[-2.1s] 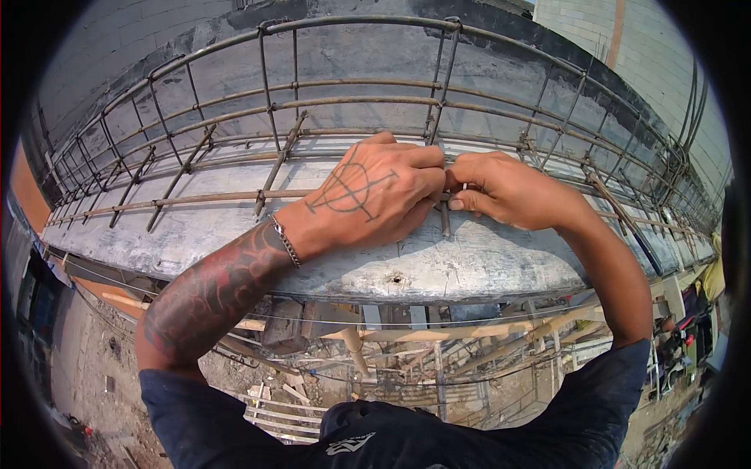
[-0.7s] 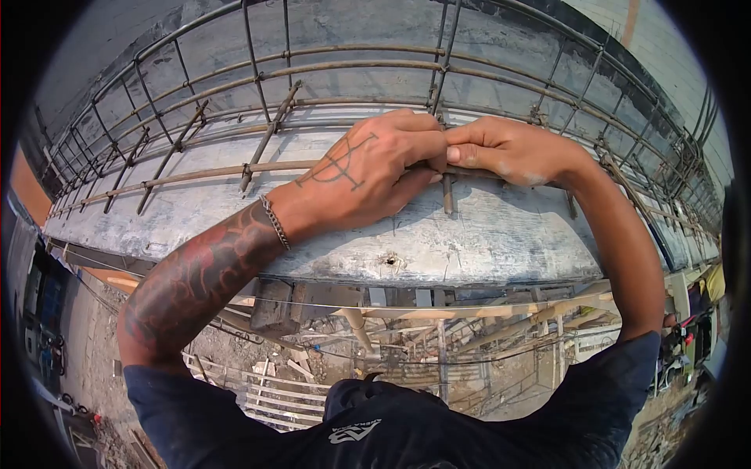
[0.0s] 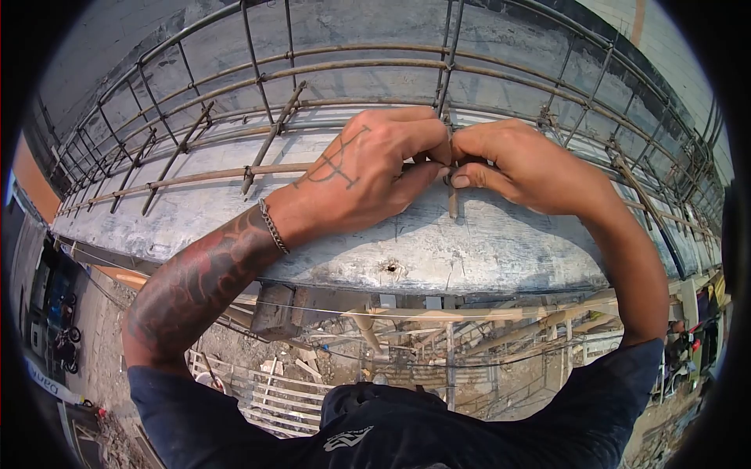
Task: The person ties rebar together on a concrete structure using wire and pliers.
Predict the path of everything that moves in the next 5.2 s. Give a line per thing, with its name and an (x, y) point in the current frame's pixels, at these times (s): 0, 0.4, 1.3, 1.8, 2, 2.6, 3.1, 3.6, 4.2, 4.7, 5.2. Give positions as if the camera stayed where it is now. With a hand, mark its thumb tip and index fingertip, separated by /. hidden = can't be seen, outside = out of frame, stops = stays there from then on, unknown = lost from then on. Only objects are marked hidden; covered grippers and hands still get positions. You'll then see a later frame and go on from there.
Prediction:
long pliers with dark blue handles: (640, 195) (640, 195) (640, 195) (640, 195) (640, 195) (648, 179) (490, 34) (466, 54) (480, 94) (491, 86) (466, 79)
looped thin tie wire: (449, 174) (455, 177) (455, 140) (454, 117) (454, 100) (473, 111) (518, 131) (515, 117) (514, 118) (523, 125) (526, 124)
left hand: (429, 172)/(433, 160) (445, 168)/(445, 160) (452, 163)/(431, 158) (461, 162)/(451, 165) (456, 168)/(440, 168) (357, 132)/(368, 122) (563, 54)/(534, 51) (519, 4)/(528, 29) (524, 33)/(535, 73) (538, 41)/(543, 75) (526, 28)/(512, 64)
right hand: (458, 186)/(456, 165) (511, 200)/(512, 172) (473, 156)/(461, 139) (713, 215)/(721, 186) (684, 215)/(692, 183) (678, 237)/(690, 212) (562, 41)/(570, 18) outside (601, 7)/(587, 9) unknown

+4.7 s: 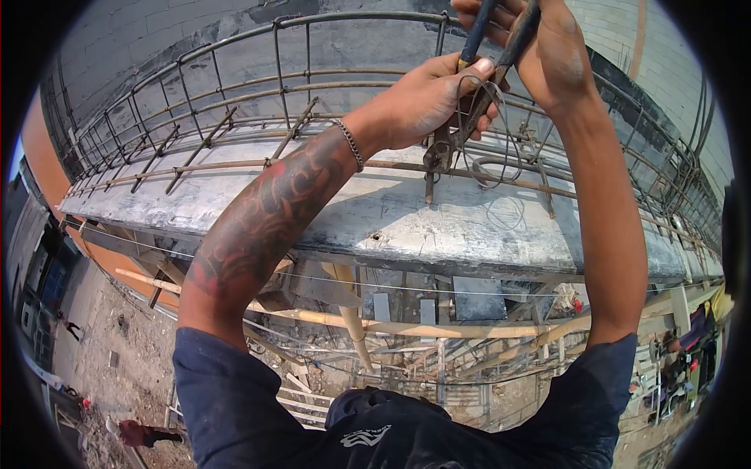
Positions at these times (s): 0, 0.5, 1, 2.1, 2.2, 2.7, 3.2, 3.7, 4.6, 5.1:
long pliers with dark blue handles: (466, 103) (445, 98) (440, 63) (493, 100) (482, 93) (508, 120) (502, 113) (477, 102) (477, 96) (485, 109)
looped thin tie wire: (488, 131) (489, 130) hidden (523, 127) (517, 118) (508, 133) (499, 148) (486, 125) (474, 122) (467, 121)
left hand: (488, 62)/(501, 90) (482, 54)/(472, 82) (474, 65)/(459, 79) (532, 98)/(503, 110) (517, 91)/(496, 102) (537, 117)/(515, 115) (559, 108)/(530, 133) (514, 54)/(516, 94) (497, 47)/(435, 38) (547, 107)/(523, 115)
right hand: outside outside outside outside/(545, 4) outside (588, 40)/(578, 45) (601, 52)/(568, 52) outside outside (587, 4)/(558, 16)

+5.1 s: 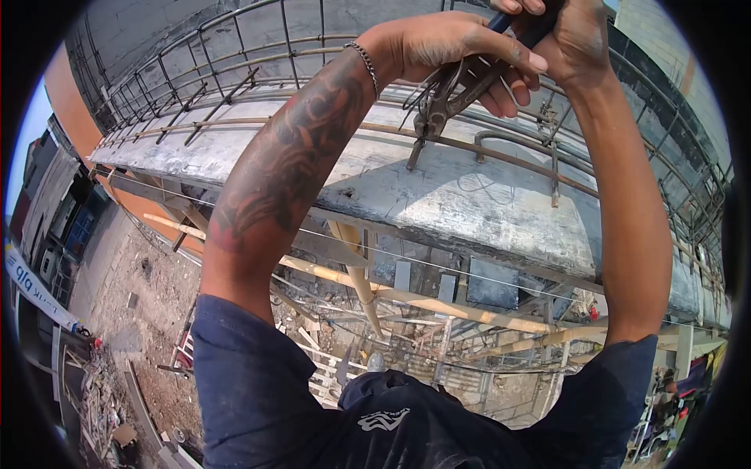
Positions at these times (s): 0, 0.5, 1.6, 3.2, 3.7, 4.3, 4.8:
long pliers with dark blue handles: (469, 73) (467, 72) (455, 44) hidden hidden (443, 85) (455, 79)
looped thin tie wire: (464, 88) (456, 94) (396, 43) hidden hidden (440, 48) (477, 36)
left hand: (543, 74)/(525, 86) (517, 57)/(496, 82) (498, 68)/(469, 48) unknown

